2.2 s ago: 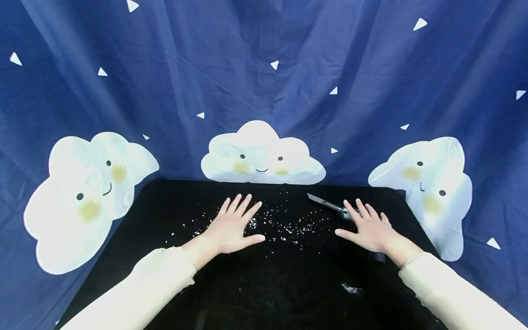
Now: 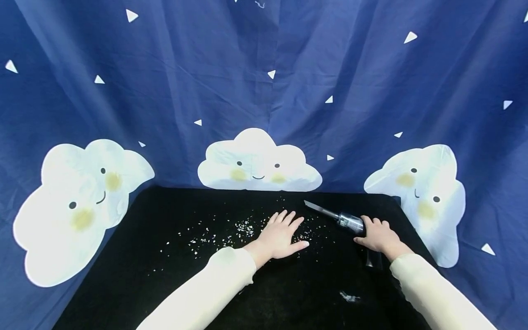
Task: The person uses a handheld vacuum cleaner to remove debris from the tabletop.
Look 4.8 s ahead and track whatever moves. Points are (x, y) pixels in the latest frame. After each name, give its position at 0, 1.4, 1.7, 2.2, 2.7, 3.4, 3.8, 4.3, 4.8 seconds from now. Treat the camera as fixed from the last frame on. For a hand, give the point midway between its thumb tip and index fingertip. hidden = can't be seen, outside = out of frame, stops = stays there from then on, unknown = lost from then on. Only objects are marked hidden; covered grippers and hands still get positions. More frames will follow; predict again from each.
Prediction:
black handheld vacuum cleaner: (356, 225) (343, 226) (339, 229) (324, 231) (315, 226) (305, 214) (305, 212) (310, 213) (322, 211)
left hand: (304, 231) (307, 232) (306, 229) (307, 234) (299, 230) (285, 220) (284, 218) (289, 218) (301, 217)
right hand: (359, 230) (346, 231) (340, 232) (327, 234) (314, 228) (313, 218) (305, 225) (312, 230) (325, 229)

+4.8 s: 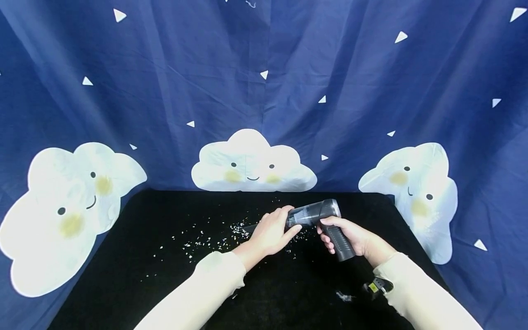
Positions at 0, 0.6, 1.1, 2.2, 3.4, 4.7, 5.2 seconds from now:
black handheld vacuum cleaner: (317, 212) (340, 217) (365, 223) (383, 233) (388, 239) (390, 231) (383, 228)
left hand: (296, 217) (316, 221) (333, 225) (351, 238) (357, 245) (356, 237) (351, 233)
right hand: (320, 229) (343, 236) (369, 241) (390, 252) (397, 259) (398, 252) (389, 248)

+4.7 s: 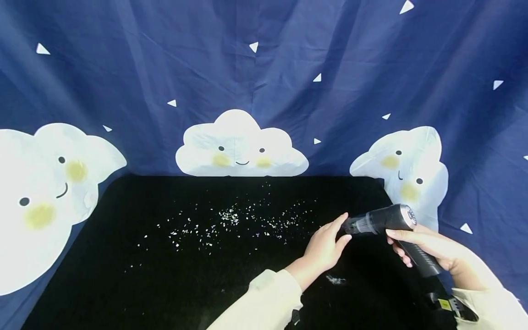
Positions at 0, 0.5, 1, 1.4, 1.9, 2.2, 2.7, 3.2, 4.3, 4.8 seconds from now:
black handheld vacuum cleaner: (383, 220) (376, 217) (373, 218) (368, 216) (362, 211) (363, 209) (358, 210) (353, 210) (349, 208) (345, 208)
left hand: (348, 225) (343, 221) (340, 224) (336, 221) (332, 219) (333, 219) (327, 220) (322, 220) (317, 220) (315, 218)
right hand: (390, 241) (382, 237) (379, 238) (374, 235) (369, 228) (371, 227) (365, 227) (360, 227) (354, 226) (351, 224)

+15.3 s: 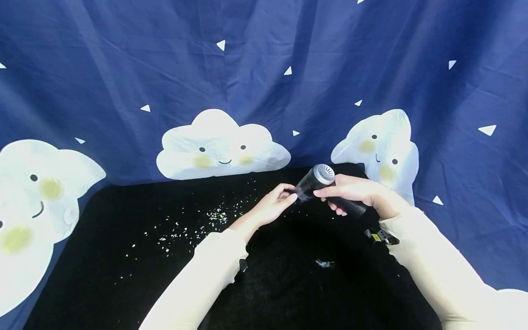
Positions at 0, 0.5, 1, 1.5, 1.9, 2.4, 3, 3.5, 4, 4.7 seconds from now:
black handheld vacuum cleaner: (314, 182) (320, 182) (325, 183) (323, 180) (318, 179) (315, 179) (319, 180) (318, 178) (311, 177) (308, 177)
left hand: (295, 193) (300, 194) (306, 196) (304, 192) (298, 189) (296, 190) (301, 192) (299, 187) (292, 184) (289, 187)
right hand: (319, 199) (324, 200) (331, 200) (329, 198) (322, 196) (319, 196) (324, 198) (323, 195) (315, 193) (312, 195)

